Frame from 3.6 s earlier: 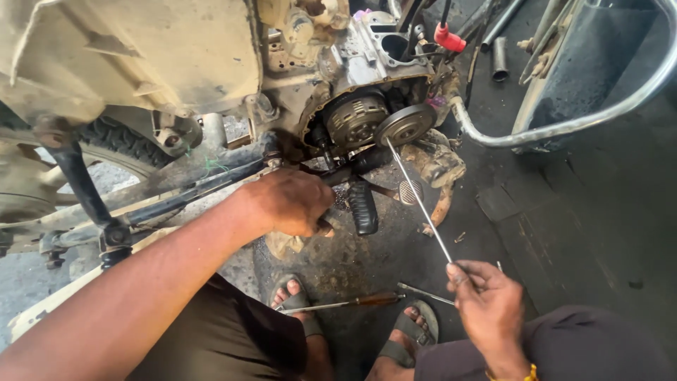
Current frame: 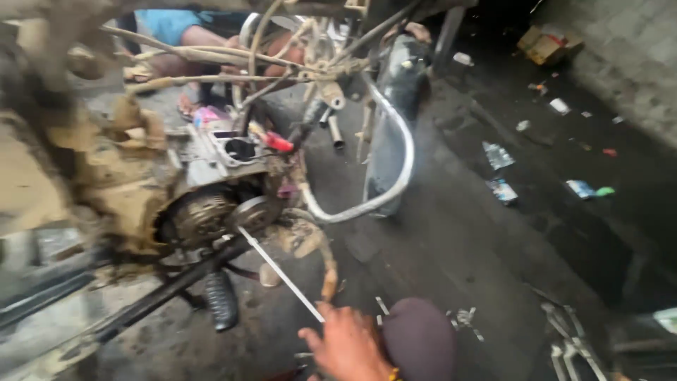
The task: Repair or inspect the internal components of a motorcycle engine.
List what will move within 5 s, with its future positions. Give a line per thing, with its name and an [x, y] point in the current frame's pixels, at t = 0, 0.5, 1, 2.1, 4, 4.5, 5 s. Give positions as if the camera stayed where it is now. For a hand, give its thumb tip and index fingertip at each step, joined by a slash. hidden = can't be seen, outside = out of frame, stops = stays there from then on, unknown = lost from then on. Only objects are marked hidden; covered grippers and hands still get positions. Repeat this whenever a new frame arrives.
long screwdriver with green handle: [320, 319] [345, 318] [347, 312] [342, 308] [333, 315] [348, 302] [328, 315]
dirty beige rag: hidden hidden hidden hidden [241, 343] [213, 363] [197, 372]
round metal rotor disc: [252, 215] [252, 215] [252, 215] [252, 215] [252, 215] [287, 224] [289, 224]
right hand: [305, 334]/[324, 308] [331, 333]/[346, 313] [331, 330]/[345, 301] [329, 326]/[345, 306] [333, 320]/[332, 315] [348, 309]/[344, 308] [324, 321]/[320, 321]

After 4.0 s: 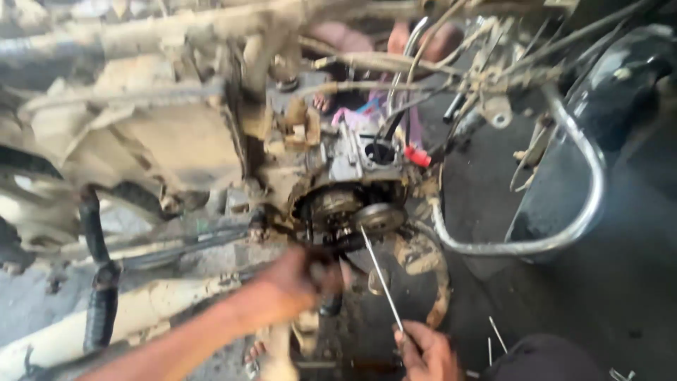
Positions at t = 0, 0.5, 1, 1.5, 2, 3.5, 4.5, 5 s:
long screwdriver with green handle: [401, 329] [421, 319] [395, 326] [410, 313] [382, 315] [399, 326] [399, 336] [409, 329]
dirty beige rag: [301, 333] [276, 339] [262, 341] [290, 317] [319, 282] [275, 339] [268, 344] [271, 342]
round metal rotor disc: [379, 219] [371, 222] [373, 223] [367, 205] [363, 223] [359, 235] stops
left hand: [348, 280]/[333, 276] [354, 331]/[343, 308] [338, 343]/[324, 320] [349, 277]/[334, 269] [335, 238]/[335, 229] [339, 345]/[335, 320] [331, 349]/[330, 318] [337, 351]/[332, 317]
right hand: [399, 334]/[399, 328] [418, 326]/[415, 324] [390, 330]/[386, 328] [403, 302]/[395, 310] [376, 314]/[372, 324] [386, 310]/[377, 304] [390, 301]/[381, 307] [398, 300]/[389, 301]

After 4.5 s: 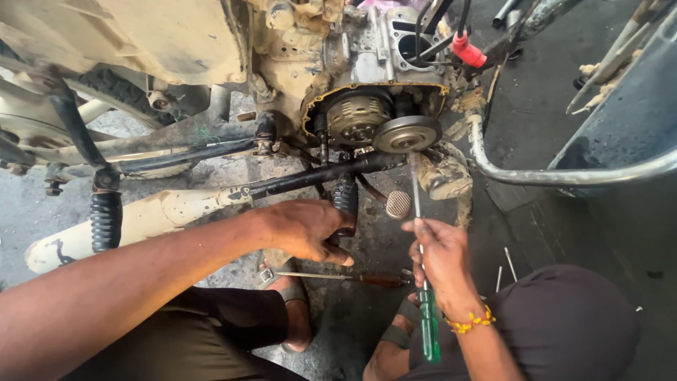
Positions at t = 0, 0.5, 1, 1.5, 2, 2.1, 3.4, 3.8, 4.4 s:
long screwdriver with green handle: [422, 257] [435, 252] [429, 252] [417, 266] [427, 252] [427, 251] [413, 255] [437, 246] [426, 252]
left hand: [348, 268]/[346, 234] [354, 270]/[348, 234] [361, 273]/[357, 237] [356, 268]/[346, 240] [348, 266]/[339, 238] [349, 268]/[331, 245] [347, 267]/[343, 238] stops
right hand: [416, 220]/[403, 226] [426, 220]/[415, 220] [413, 219]/[401, 217] [403, 234]/[396, 229] [420, 235]/[415, 222] [419, 232]/[416, 218] [406, 220]/[394, 222] [432, 210]/[423, 212] [414, 213]/[403, 211]

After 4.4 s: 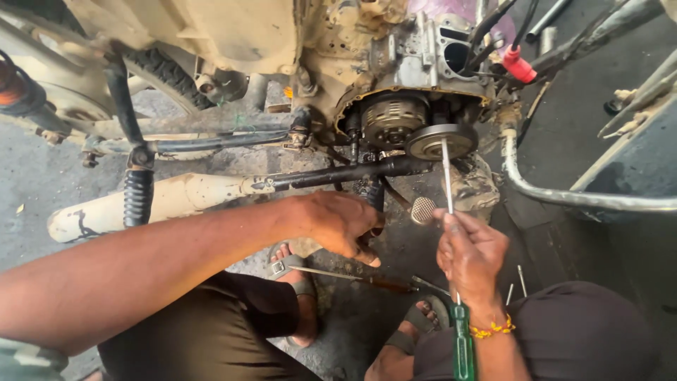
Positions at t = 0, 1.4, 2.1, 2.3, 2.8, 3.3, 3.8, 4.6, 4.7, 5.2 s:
long screwdriver with green handle: [455, 259] [446, 266] [450, 238] [459, 260] [455, 265] [460, 268] [467, 267] [457, 262] stops
left hand: [374, 268]/[367, 237] [375, 266]/[365, 237] [372, 265]/[358, 234] [367, 265]/[349, 238] [367, 266]/[358, 238] [369, 267]/[358, 235] [366, 268]/[351, 237] [369, 266]/[361, 231] [369, 266]/[360, 231] [370, 267]/[352, 234]
right hand: [446, 219]/[434, 216] [443, 210]/[428, 221] [445, 201]/[430, 206] [460, 209]/[445, 214] [453, 213]/[440, 218] [458, 213]/[446, 219] [460, 215]/[459, 214] [454, 205]/[455, 192] [462, 204]/[465, 190] [454, 195]/[455, 182]

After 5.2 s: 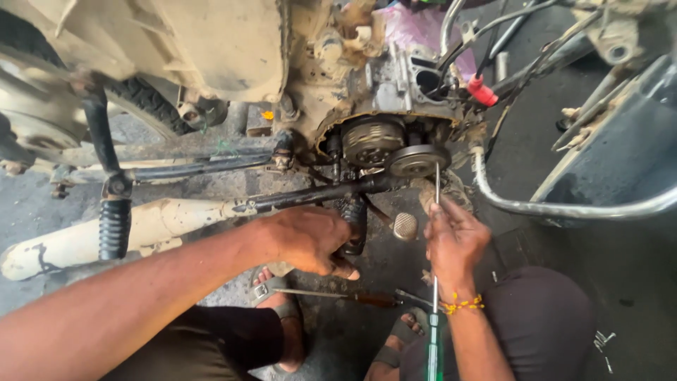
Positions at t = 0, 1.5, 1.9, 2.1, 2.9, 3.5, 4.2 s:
long screwdriver with green handle: [436, 275] [436, 275] [426, 270] [424, 280] [428, 276] [417, 274] [426, 267]
dirty beige rag: [279, 269] [274, 269] [275, 268] [273, 268] [280, 266] [313, 289] [379, 302]
left hand: [356, 282]/[336, 251] [350, 283]/[337, 251] [349, 279]/[334, 247] [349, 281]/[334, 253] [354, 281]/[340, 253] [396, 304]/[365, 281] [437, 268]/[425, 272]
right hand: [428, 209]/[428, 196] [428, 196]/[420, 197] [423, 191]/[415, 193] [409, 197]/[406, 204] [428, 189]/[418, 192] [427, 182]/[416, 187] [432, 170]/[418, 174]

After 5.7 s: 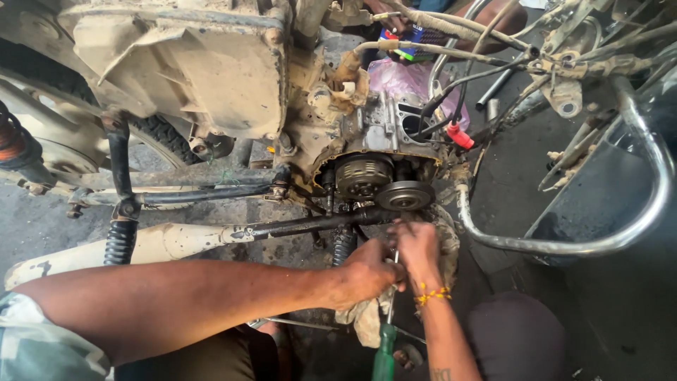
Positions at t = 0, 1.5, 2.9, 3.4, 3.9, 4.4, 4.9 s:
dirty beige rag: [365, 316] [371, 321] [367, 322] [374, 310] [379, 307] [382, 313] [380, 313]
left hand: [401, 276]/[401, 278] [408, 271]/[411, 277] [397, 265]/[398, 260] [406, 251]/[409, 241] [412, 250]/[415, 251] [409, 252]/[410, 248] [407, 248]/[407, 245]
right hand: [400, 220]/[391, 228] [405, 218]/[397, 228] [386, 216]/[380, 227] [397, 217]/[388, 224] [408, 228]/[401, 247] [402, 231]/[398, 245] [401, 228]/[393, 236]

